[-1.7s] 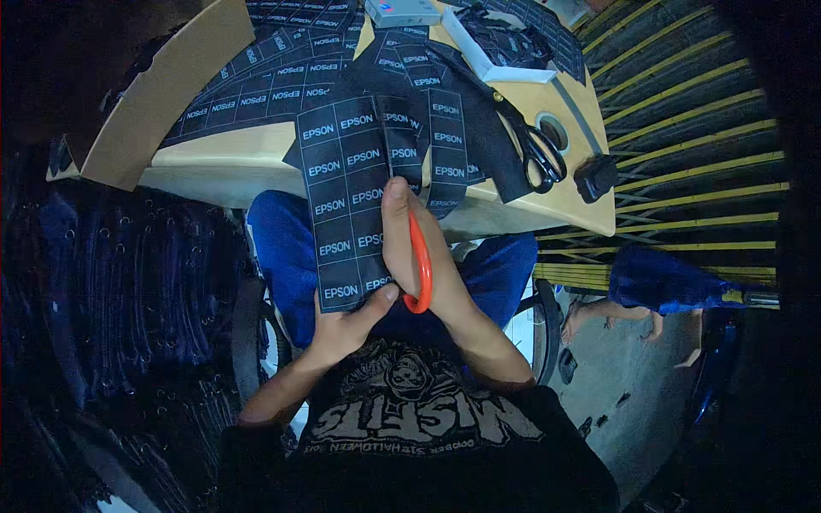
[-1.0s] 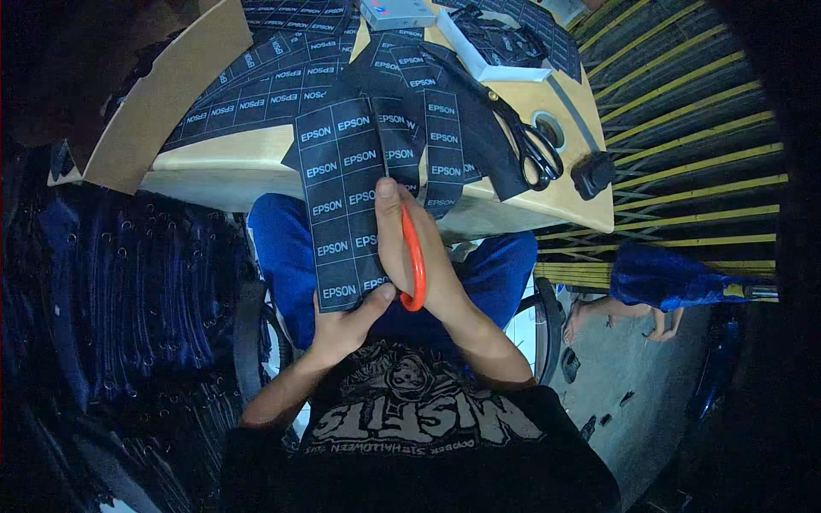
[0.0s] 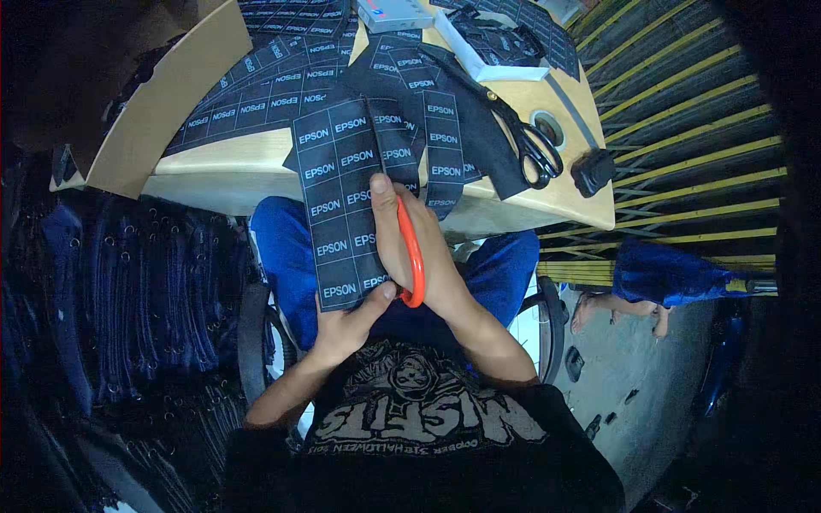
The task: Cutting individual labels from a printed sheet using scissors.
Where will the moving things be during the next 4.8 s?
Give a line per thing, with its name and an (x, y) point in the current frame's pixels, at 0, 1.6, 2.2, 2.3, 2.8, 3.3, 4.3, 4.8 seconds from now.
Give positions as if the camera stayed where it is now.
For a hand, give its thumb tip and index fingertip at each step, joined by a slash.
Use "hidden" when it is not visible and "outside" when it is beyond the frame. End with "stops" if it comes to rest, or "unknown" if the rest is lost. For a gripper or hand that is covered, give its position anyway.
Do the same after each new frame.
red-handled scissors: (398, 218) (404, 155) (515, 171) (520, 193) (462, 159) (445, 124) (443, 100) (547, 110)
black EPSON label sheet: (341, 203) (323, 183) (322, 169) (316, 162) (308, 68) (310, 73) (315, 216) outside
narrow EPSON label strip: (395, 145) (414, 144) (414, 144) (414, 144) (414, 144) (429, 157) (422, 121) (434, 116)
left hand: (386, 288)/(378, 261) (368, 243)/(363, 226) (380, 193)/(379, 179) (378, 172)/(377, 158) (357, 52)/(362, 54) (337, 81)/(344, 93) (361, 271)/(368, 253) outside
right hand: (383, 175)/(377, 211) (420, 91)/(372, 149) (563, 135)/(492, 156) (550, 157)/(493, 180) (444, 165)/(484, 146) (456, 130)/(468, 120) (438, 99)/(468, 94) (513, 94)/(525, 107)

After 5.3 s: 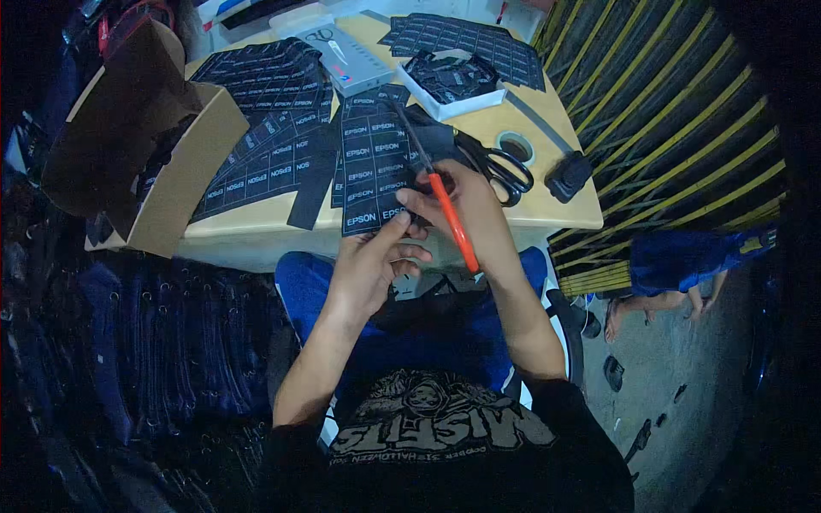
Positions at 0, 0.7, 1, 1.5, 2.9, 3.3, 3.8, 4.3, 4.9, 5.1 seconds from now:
red-handled scissors: (436, 186) (458, 191) (480, 305) (452, 324) (437, 308) stops
black EPSON label sheet: (376, 164) (387, 177) (386, 178) hidden (394, 189) stops
left hand: (399, 218)/(410, 219) (389, 234)/(399, 245) (395, 235)/(400, 242) unknown
right hand: (406, 196)/(425, 191) (428, 206)/(447, 196) (471, 316)/(460, 306) (439, 335)/(439, 330) (420, 322)/(424, 310) (422, 319)/(426, 310) (426, 311)/(426, 313) stops

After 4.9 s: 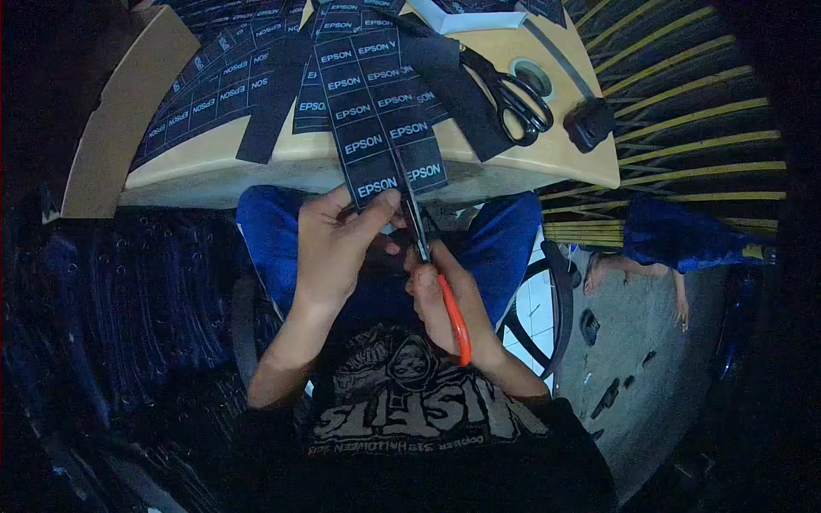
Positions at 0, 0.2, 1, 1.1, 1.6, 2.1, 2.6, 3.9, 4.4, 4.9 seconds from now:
red-handled scissors: (427, 264) (425, 262) (424, 259) (424, 259) (420, 259) (416, 256) (415, 254) stops
black EPSON label sheet: (378, 113) (380, 116) (380, 117) (380, 117) (377, 118) (374, 121) (374, 121) (378, 125) stops
left hand: (393, 196)/(400, 191) (393, 200)/(399, 191) (393, 202)/(400, 193) (394, 201)/(401, 193) (392, 203)/(399, 195) (390, 208)/(396, 201) (389, 211)/(393, 201) (388, 217)/(396, 208) (392, 219)/(398, 212) (390, 222)/(395, 215)
right hand: (415, 267)/(411, 267) (415, 270)/(410, 265) (415, 264)/(406, 260) (416, 262)/(405, 261) (410, 263)/(401, 258) (409, 257)/(401, 256) (407, 260)/(400, 260) (408, 255)/(400, 257) (405, 251)/(402, 253) (401, 254)/(404, 249)

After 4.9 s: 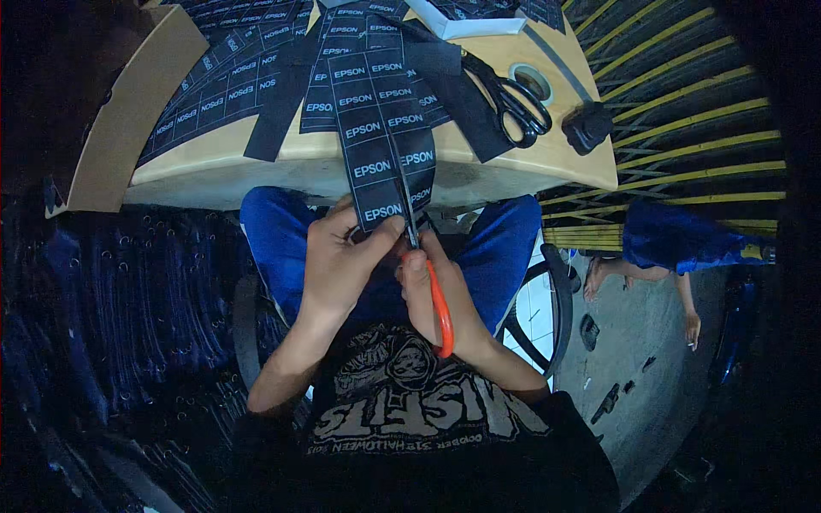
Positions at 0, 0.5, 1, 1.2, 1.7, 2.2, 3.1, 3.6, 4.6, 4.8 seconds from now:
black EPSON label sheet: (384, 133) (383, 134) (381, 135) (384, 137) (386, 140) (382, 141) (379, 146) (378, 144) (375, 151) (372, 153)
left hand: (394, 222)/(400, 215) (396, 226)/(401, 217) (381, 207)/(391, 213) (368, 170)/(384, 180) (387, 170)/(392, 169) (383, 171)/(389, 170) (381, 176)/(388, 172) (381, 175)/(388, 172) (378, 184)/(385, 180) (377, 186)/(384, 181)

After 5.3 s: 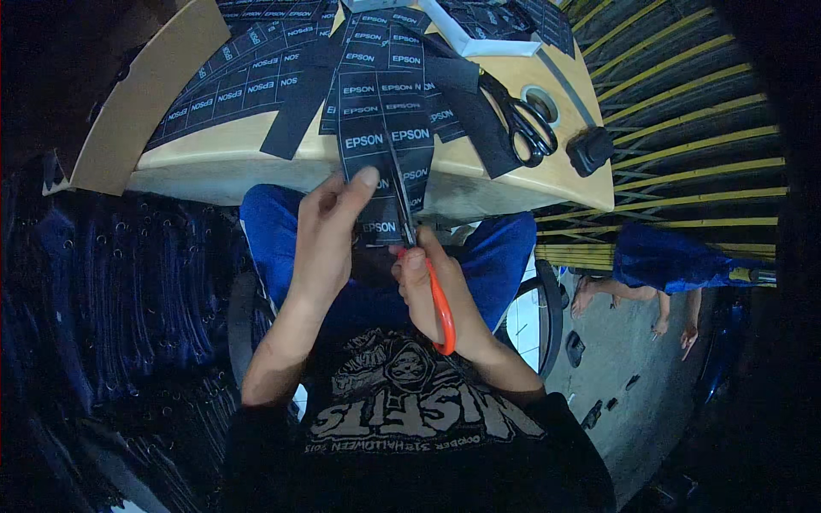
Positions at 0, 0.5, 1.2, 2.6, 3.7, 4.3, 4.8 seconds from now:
left hand: (372, 170)/(385, 177) (383, 165)/(397, 170) (385, 161)/(401, 171) (388, 168)/(397, 175) (381, 161)/(393, 166) (383, 168)/(392, 174) (386, 170)/(394, 175)
right hand: (409, 248)/(402, 249) (409, 246)/(403, 245) (409, 246)/(404, 243) (404, 247)/(409, 240) (396, 237)/(405, 231) stops

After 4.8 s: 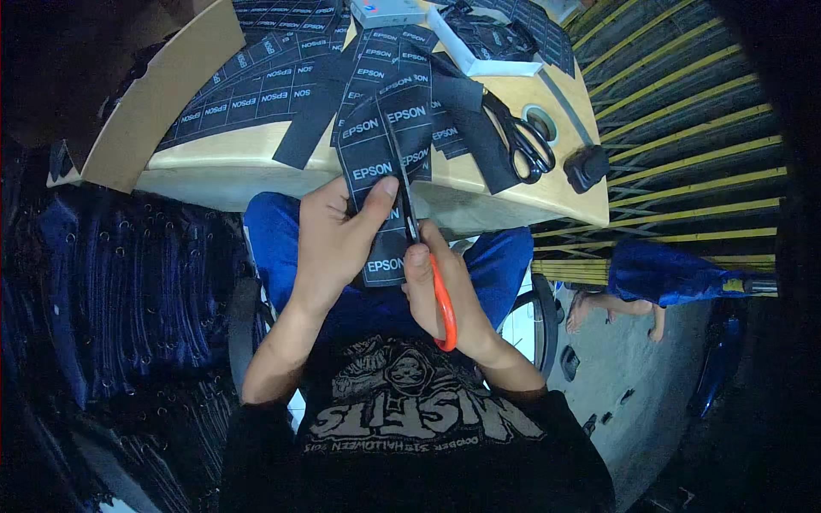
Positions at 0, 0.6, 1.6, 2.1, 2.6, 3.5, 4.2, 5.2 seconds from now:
left hand: (391, 183)/(399, 189) (371, 141)/(381, 167) (378, 146)/(383, 133) (373, 147)/(379, 136) (374, 147)/(379, 136) (378, 155)/(385, 144) (380, 158)/(388, 149) (384, 159)/(392, 155)

